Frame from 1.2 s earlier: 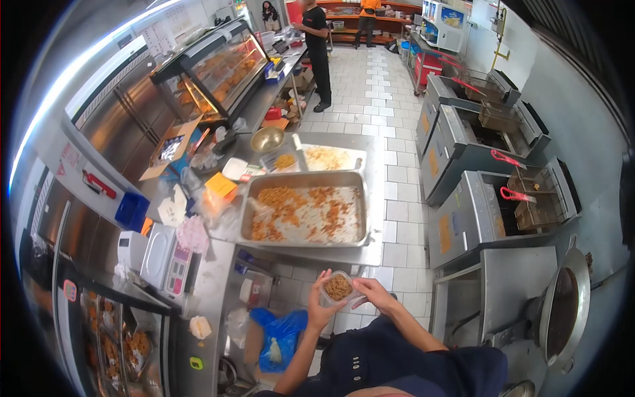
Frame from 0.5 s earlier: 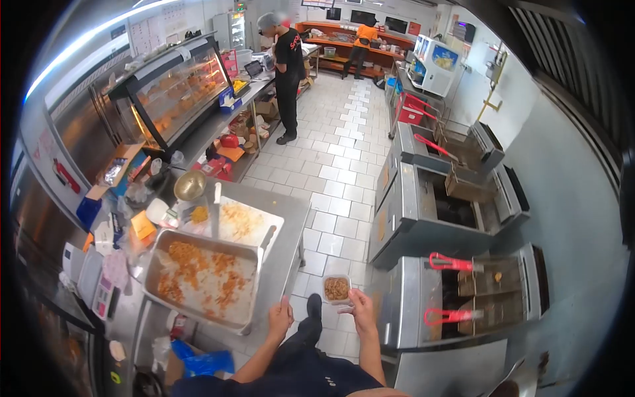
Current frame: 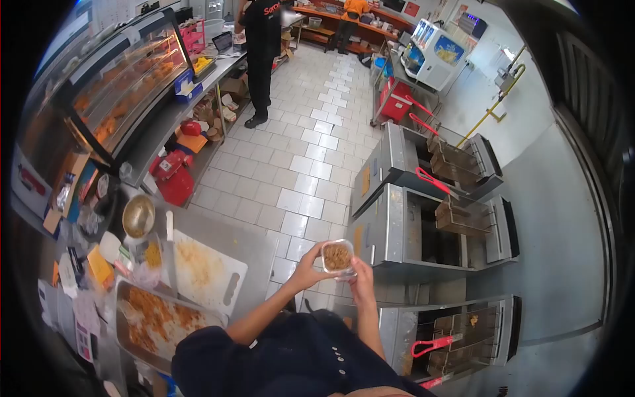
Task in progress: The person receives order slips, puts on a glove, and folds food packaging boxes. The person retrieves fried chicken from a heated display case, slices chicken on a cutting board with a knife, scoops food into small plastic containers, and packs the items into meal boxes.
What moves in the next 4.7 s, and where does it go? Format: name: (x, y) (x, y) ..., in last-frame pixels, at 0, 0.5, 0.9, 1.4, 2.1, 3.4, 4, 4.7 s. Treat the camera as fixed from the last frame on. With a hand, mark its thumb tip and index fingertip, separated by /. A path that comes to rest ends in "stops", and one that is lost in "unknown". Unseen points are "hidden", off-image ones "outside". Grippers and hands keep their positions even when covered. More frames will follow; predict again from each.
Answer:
small clear plastic food container: (336, 257) (313, 164) (318, 116) (295, 95) (247, 80) (214, 71) (215, 71) (191, 80)
clear plastic container lid: hidden (362, 173) (321, 112) (295, 93) (246, 80) (214, 70) (214, 71) (190, 80)
left hand: (340, 273)/(332, 241) (320, 170)/(310, 154) (326, 120)/(314, 107) (297, 94)/(291, 91) (237, 71)/(241, 81) (207, 66)/(211, 72) (206, 66)/(209, 71) (190, 88)/(183, 87)
right hand: (354, 260)/(345, 257) (357, 168)/(366, 161) (323, 104)/(320, 103) (296, 85)/(295, 83) (246, 72)/(247, 78) (215, 60)/(217, 69) (215, 63)/(217, 71) (188, 74)/(189, 80)

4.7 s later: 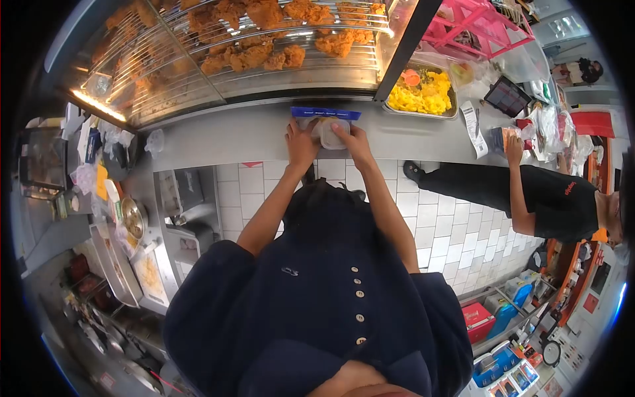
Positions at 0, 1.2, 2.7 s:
blue and white meal box: (323, 129) (330, 126) (442, 136)
white printed order slip: outside outside (386, 131)
left hand: (320, 139)/(316, 120) (303, 131)/(296, 118) (363, 137)/(365, 135)
right hand: (336, 125)/(336, 127) (347, 128)/(349, 112) (404, 156)/(406, 151)

